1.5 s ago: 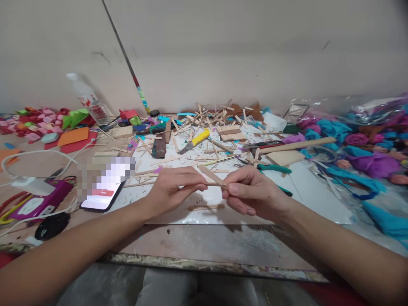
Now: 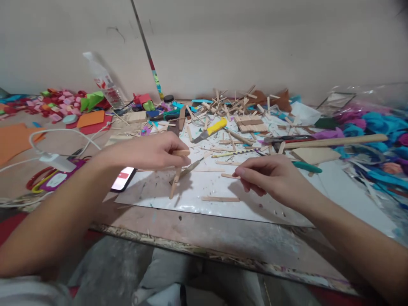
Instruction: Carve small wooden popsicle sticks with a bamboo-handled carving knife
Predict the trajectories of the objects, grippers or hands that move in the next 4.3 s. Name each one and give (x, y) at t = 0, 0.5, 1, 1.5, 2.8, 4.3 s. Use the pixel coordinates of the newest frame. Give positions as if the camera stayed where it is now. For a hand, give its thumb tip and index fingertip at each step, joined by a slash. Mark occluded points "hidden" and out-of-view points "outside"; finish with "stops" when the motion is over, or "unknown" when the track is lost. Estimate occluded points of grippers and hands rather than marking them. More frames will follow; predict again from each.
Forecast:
bamboo-handled carving knife: hidden hidden hidden hidden (249, 161) (239, 174)
flat wooden popsicle stick: (220, 199) (220, 199) (223, 202) (221, 201) (214, 185) (213, 179)
right hand: (233, 171)/(239, 186) (258, 147)/(255, 151) (287, 141)/(282, 139) (255, 146)/(251, 138) (217, 156)/(221, 157) (210, 172)/(222, 179)

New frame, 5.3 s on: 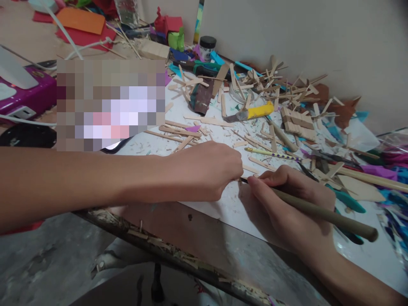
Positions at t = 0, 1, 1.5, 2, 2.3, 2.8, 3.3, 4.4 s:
left hand: (224, 177)/(223, 183) (225, 177)/(228, 181) (225, 176)/(229, 181) (226, 177)/(225, 183) (225, 178)/(225, 183) (226, 179)/(228, 183) (225, 178)/(230, 181) (218, 171)/(220, 180)
right hand: (246, 179)/(264, 194) (250, 176)/(264, 195) (250, 177)/(262, 195) (253, 174)/(270, 192) (248, 176)/(263, 193) (245, 183)/(265, 199) (250, 176)/(269, 195) unknown

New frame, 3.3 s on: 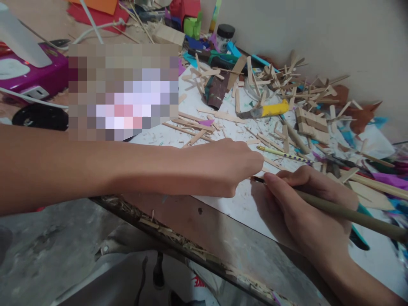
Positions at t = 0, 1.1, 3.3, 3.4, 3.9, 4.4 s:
bamboo-handled carving knife: (331, 208) hidden (320, 187) (320, 188) (324, 191) (327, 188)
left hand: (236, 175)/(242, 179) (230, 168)/(231, 177) (234, 170)/(228, 179) (232, 169)/(229, 179) (231, 170)/(230, 180) (233, 167)/(233, 178)

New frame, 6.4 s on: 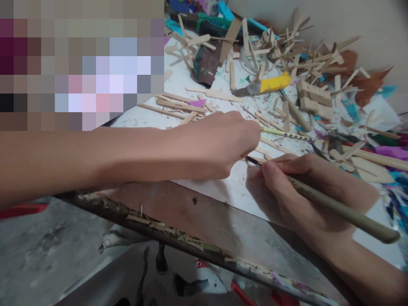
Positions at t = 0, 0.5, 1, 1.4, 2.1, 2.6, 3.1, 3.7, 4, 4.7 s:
bamboo-handled carving knife: (322, 201) (323, 198) (338, 161) (323, 155) (321, 156) (328, 156) (323, 157) (341, 158) (338, 166) (332, 184)
right hand: (260, 165)/(266, 175) (263, 165)/(271, 173) (273, 151)/(277, 150) (270, 150)/(270, 153) (265, 151)/(267, 154) (276, 148)/(277, 155) (268, 150)/(266, 155) (283, 145)/(280, 148) unknown

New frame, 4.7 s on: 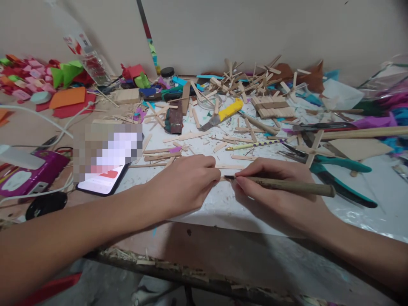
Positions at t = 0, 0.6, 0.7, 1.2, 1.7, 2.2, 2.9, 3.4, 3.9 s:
bamboo-handled carving knife: (280, 185) (279, 189) (281, 188) (277, 185) (276, 171) (268, 161) (264, 163) stops
right hand: (238, 179)/(238, 185) (237, 181)/(238, 190) (238, 180)/(239, 188) (237, 181)/(240, 190) (237, 171)/(233, 168) (235, 164)/(238, 172) (231, 166)/(237, 177) stops

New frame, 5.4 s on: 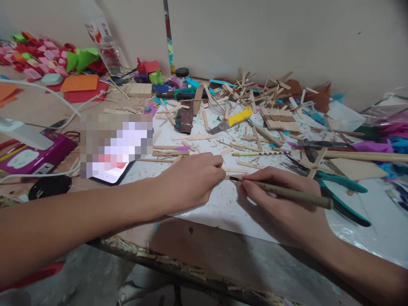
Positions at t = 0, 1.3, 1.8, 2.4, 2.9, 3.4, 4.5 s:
bamboo-handled carving knife: (282, 191) (282, 180) (276, 174) (273, 174) (276, 173) (276, 173) (272, 173)
right hand: (242, 181)/(242, 185) (244, 172)/(243, 172) (244, 166)/(243, 179) (241, 167)/(240, 178) stops

